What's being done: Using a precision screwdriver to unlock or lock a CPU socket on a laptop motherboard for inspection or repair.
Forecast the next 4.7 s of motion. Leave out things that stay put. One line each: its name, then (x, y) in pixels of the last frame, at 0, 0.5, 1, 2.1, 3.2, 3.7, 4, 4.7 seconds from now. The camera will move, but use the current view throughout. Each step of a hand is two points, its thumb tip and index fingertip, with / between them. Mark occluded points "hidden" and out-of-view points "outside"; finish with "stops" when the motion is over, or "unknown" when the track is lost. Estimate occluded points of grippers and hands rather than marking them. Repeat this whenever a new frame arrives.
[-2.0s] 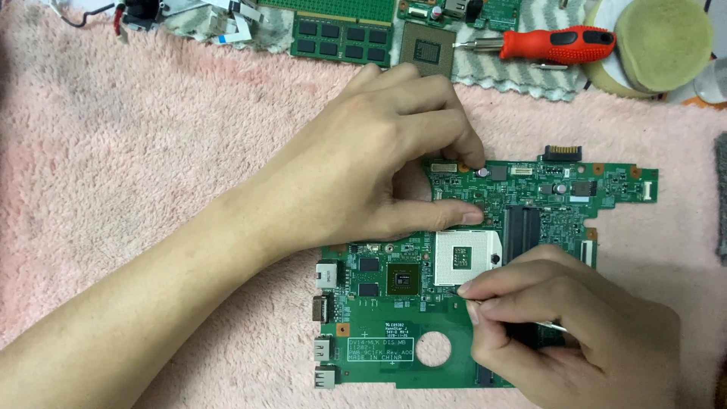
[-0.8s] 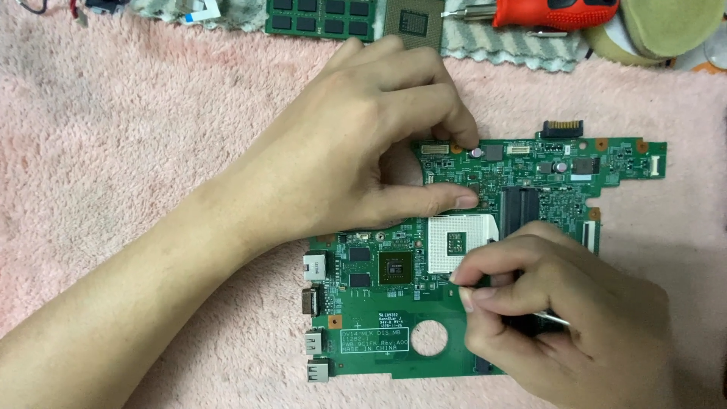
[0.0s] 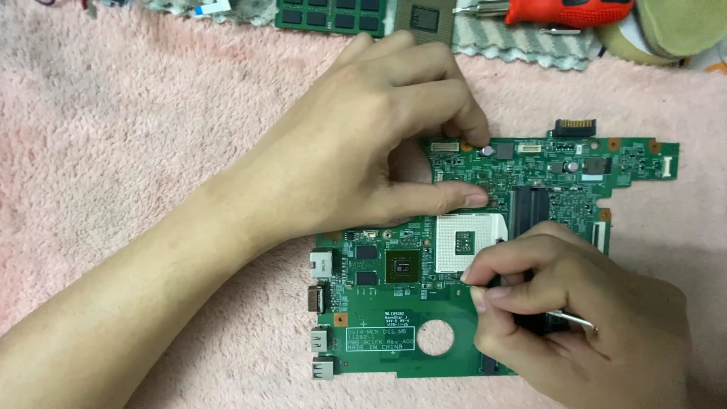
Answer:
thin silver precision screwdriver: (526, 302) (524, 303) (527, 302) (522, 302) (579, 291) (557, 293) (550, 296) (546, 300)
right hand: (481, 294)/(502, 301) (479, 293)/(503, 301) (482, 288)/(503, 294) (482, 285)/(506, 300) (511, 288)/(538, 290) (504, 281)/(533, 303) (501, 281)/(535, 302) (493, 283)/(521, 303)

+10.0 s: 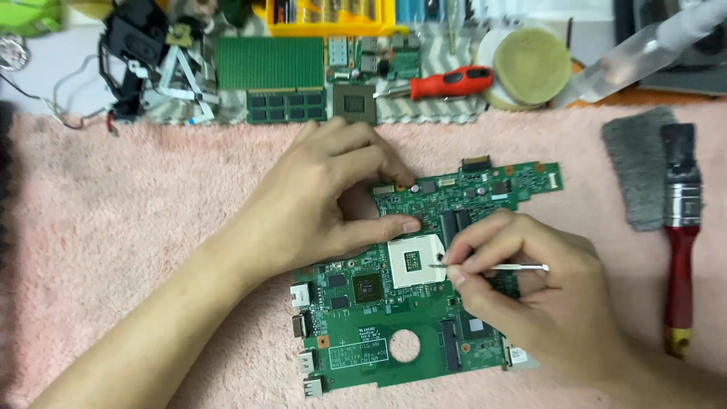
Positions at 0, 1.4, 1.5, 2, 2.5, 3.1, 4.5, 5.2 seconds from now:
thin silver precision screwdriver: (491, 267) (483, 245) (474, 247) (456, 256) (439, 256) (442, 254) (435, 250) (436, 250)
left hand: (415, 232)/(406, 187) (412, 241)/(412, 188) (408, 241)/(409, 183) (388, 240)/(421, 208) (403, 269)/(450, 241) (408, 267)/(442, 243) (405, 266)/(438, 228) (406, 263)/(437, 227)
right hand: (453, 273)/(470, 276) (466, 268)/(457, 217) (457, 274)/(444, 214) (428, 292)/(425, 271) (421, 282)/(416, 262) (423, 283)/(415, 260) (413, 269)/(423, 269) (412, 271)/(422, 268)

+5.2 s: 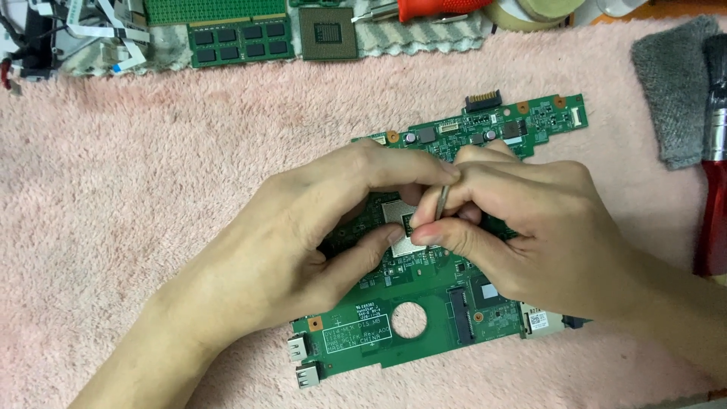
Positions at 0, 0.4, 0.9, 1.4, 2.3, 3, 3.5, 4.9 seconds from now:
left hand: (406, 227)/(443, 178) (398, 222)/(451, 202) (398, 222)/(447, 213) (410, 226)/(440, 184) (407, 231)/(434, 169) (407, 229)/(435, 167) (407, 225)/(445, 177) (410, 234)/(439, 170)
right hand: (413, 236)/(424, 231) (423, 242)/(421, 239) (420, 250)/(423, 251) (414, 236)/(426, 234) (411, 232)/(434, 233) (413, 232)/(431, 229) (422, 235)/(424, 227) (415, 235)/(421, 230)

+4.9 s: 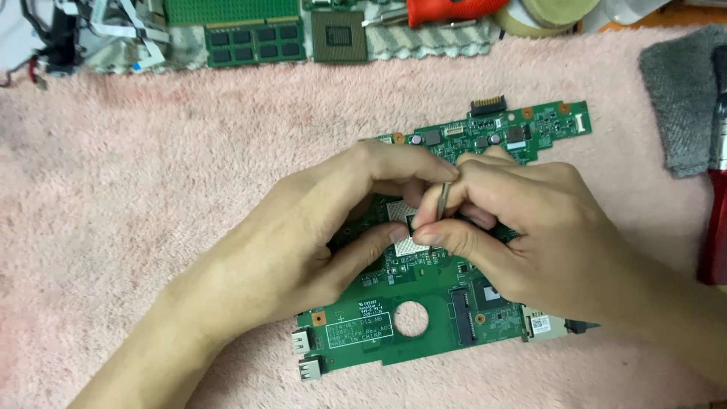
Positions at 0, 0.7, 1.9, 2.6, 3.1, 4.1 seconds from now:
thin silver precision screwdriver: (441, 207) (513, 241) (477, 255) (488, 253) (519, 209) (493, 261)
left hand: (413, 233)/(443, 172) (399, 225)/(420, 179) (393, 263)/(406, 212) (396, 257)/(408, 208) (394, 258)/(409, 209) (389, 258)/(407, 214)
right hand: (419, 235)/(425, 230) (475, 255)/(475, 241) (469, 257)/(457, 261) (463, 254)/(449, 261) (494, 218)/(469, 211) (469, 269)/(460, 265)

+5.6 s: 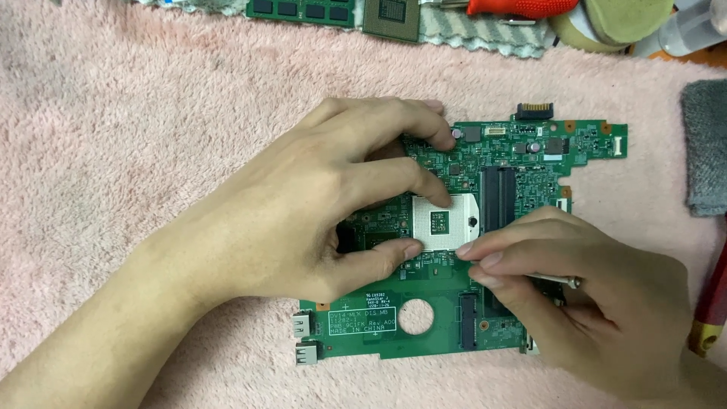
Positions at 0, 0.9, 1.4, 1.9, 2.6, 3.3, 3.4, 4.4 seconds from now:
thin silver precision screwdriver: (518, 270) (514, 274) (534, 265) (526, 267) (526, 273) (529, 272) stops
right hand: (484, 276)/(483, 265) (479, 276)/(475, 264) (494, 264)/(497, 253) (481, 275)/(487, 267) (486, 276)/(485, 274) (482, 273)/(488, 265) stops

